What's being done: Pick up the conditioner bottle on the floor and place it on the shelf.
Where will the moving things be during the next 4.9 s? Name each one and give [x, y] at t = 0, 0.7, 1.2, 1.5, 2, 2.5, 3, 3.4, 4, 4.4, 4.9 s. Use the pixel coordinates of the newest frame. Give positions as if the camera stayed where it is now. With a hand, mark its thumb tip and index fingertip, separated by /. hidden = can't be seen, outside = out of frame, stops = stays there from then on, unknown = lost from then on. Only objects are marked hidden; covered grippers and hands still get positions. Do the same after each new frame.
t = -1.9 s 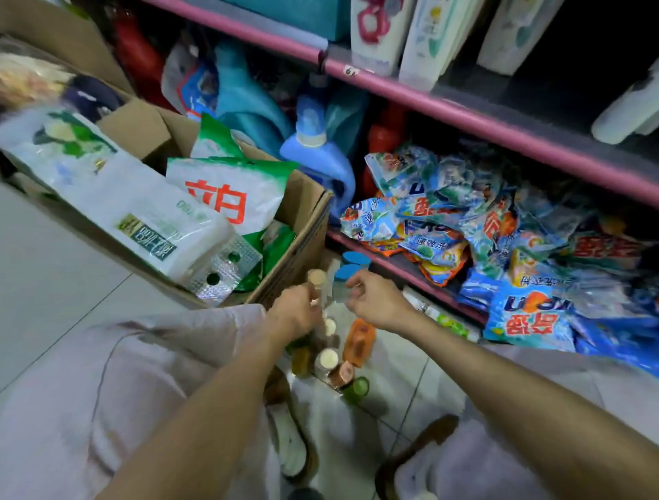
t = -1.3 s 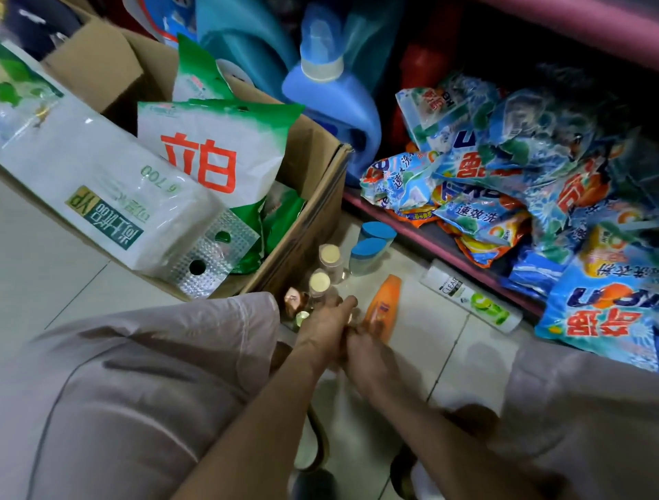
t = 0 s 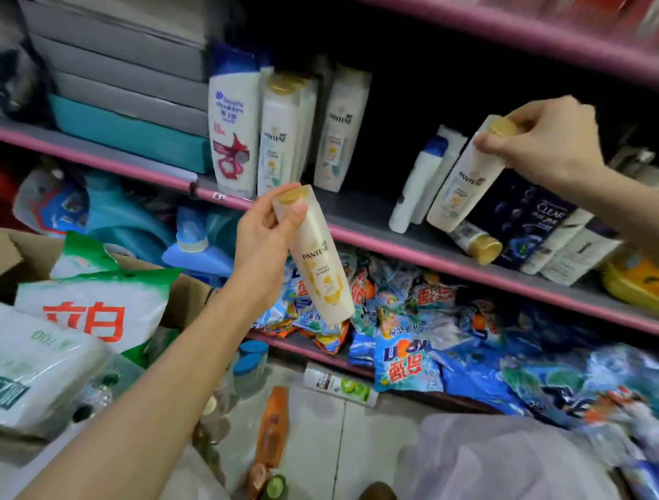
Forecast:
Pantene bottle with yellow label: [315, 256] [319, 275] [334, 300] [337, 300] [356, 233] [345, 161] [327, 152] [328, 157] [323, 157] [319, 156] [320, 165]
Pantene bottle with teal label: [468, 175] [445, 207] [459, 191] stops
left hand: [301, 205]/[301, 187] [313, 217]/[317, 201] [323, 217]/[347, 228] [334, 220]/[349, 230] [372, 282]/[362, 253] [342, 216]/[321, 193] [317, 197]/[303, 187] [329, 201]/[306, 200] [312, 195]/[298, 197] [310, 193]/[293, 197] [323, 202]/[293, 199]
right hand: [474, 131]/[493, 137] [449, 182]/[467, 142] [310, 324]/[320, 286] [313, 320]/[324, 287] [337, 241]/[343, 224] [321, 190]/[338, 169] [312, 175]/[324, 158] [313, 178]/[322, 163] [308, 192]/[315, 176] [306, 191]/[313, 174] [340, 164]/[363, 157]

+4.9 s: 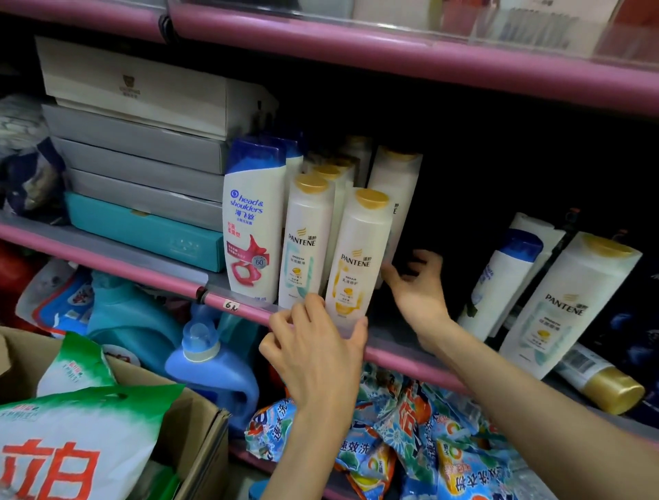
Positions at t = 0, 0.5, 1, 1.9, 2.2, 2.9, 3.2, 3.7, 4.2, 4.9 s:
Pantene bottle with teal label: [568, 305] [568, 305] [568, 305] [568, 305] [568, 305] [563, 307] [592, 300] [485, 322] [472, 307] [394, 225]
tall Pantene bottle: [396, 186] [387, 177] [387, 179] [400, 205] stops
left hand: [364, 316]/[324, 311] [369, 327]/[327, 319] [367, 322]/[326, 316] [358, 329]/[332, 299] [426, 343]/[429, 337] [546, 367]/[519, 325] [565, 377]/[524, 315] [478, 401]/[439, 355] [484, 387]/[430, 356] [380, 309]/[327, 281]
right hand: [383, 259]/[411, 249] [358, 265]/[372, 248] [357, 266]/[375, 248] [356, 307]/[364, 286] [469, 362]/[467, 356] [530, 323]/[550, 301] [531, 346]/[551, 304] [498, 296]/[538, 221] [422, 351]/[437, 306] [362, 279]/[375, 257]

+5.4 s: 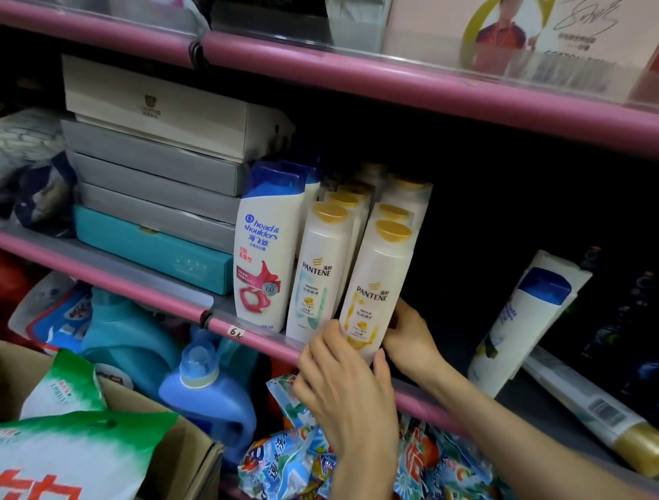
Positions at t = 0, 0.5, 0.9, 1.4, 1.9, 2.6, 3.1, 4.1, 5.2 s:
Pantene bottle with teal label: hidden hidden hidden hidden hidden hidden hidden outside [530, 345]
left hand: [391, 369]/[345, 334] [383, 363]/[341, 337] [381, 363]/[339, 336] [380, 364]/[342, 341] [385, 376]/[343, 343] [376, 356]/[338, 331] [319, 455]/[313, 442] outside [352, 442]/[343, 419]
right hand: [361, 323]/[364, 299] [360, 323]/[365, 298] [357, 324]/[363, 297] [402, 319]/[407, 301] [374, 303]/[381, 282] [377, 309]/[384, 289] [384, 435]/[368, 409] outside [571, 276]/[564, 220]

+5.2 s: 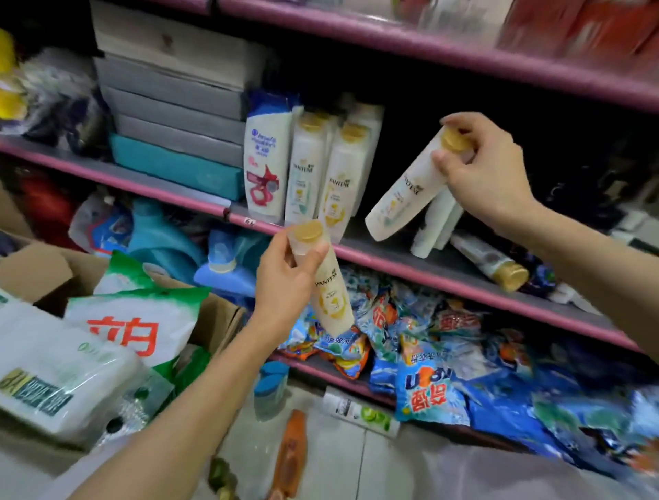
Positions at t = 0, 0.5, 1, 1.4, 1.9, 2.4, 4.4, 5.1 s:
Pantene bottle with yellow label: [322, 278] [341, 284] [348, 284] [352, 287] [359, 294] [364, 303] [412, 231] [412, 231]
Pantene bottle with teal label: [414, 188] [418, 203] [437, 211] [453, 215] [459, 209] stops
left hand: [324, 244]/[318, 230] [336, 233]/[332, 219] [346, 234]/[340, 219] [351, 235]/[348, 221] [351, 231]/[338, 190] [354, 229]/[354, 212] unknown
right hand: [436, 149]/[439, 119] [436, 163]/[429, 141] [457, 164]/[451, 145] [470, 171]/[468, 149] [328, 303]/[332, 278] [334, 302]/[337, 276] unknown

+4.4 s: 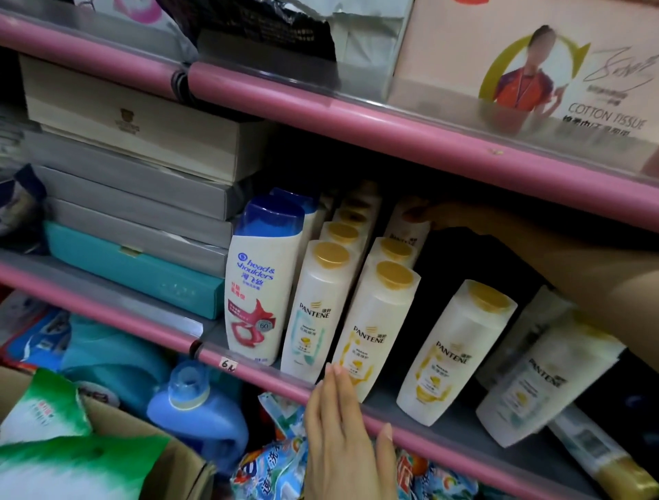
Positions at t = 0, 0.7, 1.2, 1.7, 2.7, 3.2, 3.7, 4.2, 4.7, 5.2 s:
Pantene bottle with yellow label: [454, 353] [454, 353] [446, 349] [422, 313] [401, 245] stops
Pantene bottle with teal label: [548, 379] [548, 379] [548, 379] [548, 379] [548, 379] [548, 379] [540, 365] [506, 340] [413, 282] [398, 224]

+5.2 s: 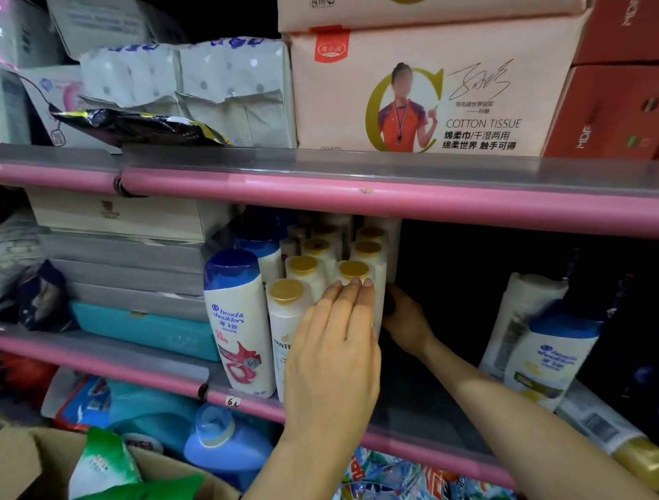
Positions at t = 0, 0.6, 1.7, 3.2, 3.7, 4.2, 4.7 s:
small Head & Shoulders bottle with blue cap: [549, 356] [549, 356] [549, 356] [416, 385] [406, 372] stops
white bottle with white cap: [518, 314] [518, 314] [518, 314] [518, 314] [518, 314] [517, 336] [529, 365]
left hand: [369, 326]/[364, 289] [365, 337]/[361, 292] [369, 317]/[343, 295] [422, 427]/[368, 397] [420, 415]/[372, 401] [457, 436]/[443, 418] [540, 422]/[479, 367]
right hand: [368, 304]/[371, 290] [373, 309]/[374, 295] [364, 326]/[375, 304] [412, 341]/[420, 310] [407, 344]/[415, 308] [524, 285]/[532, 253] [535, 314]/[550, 312]

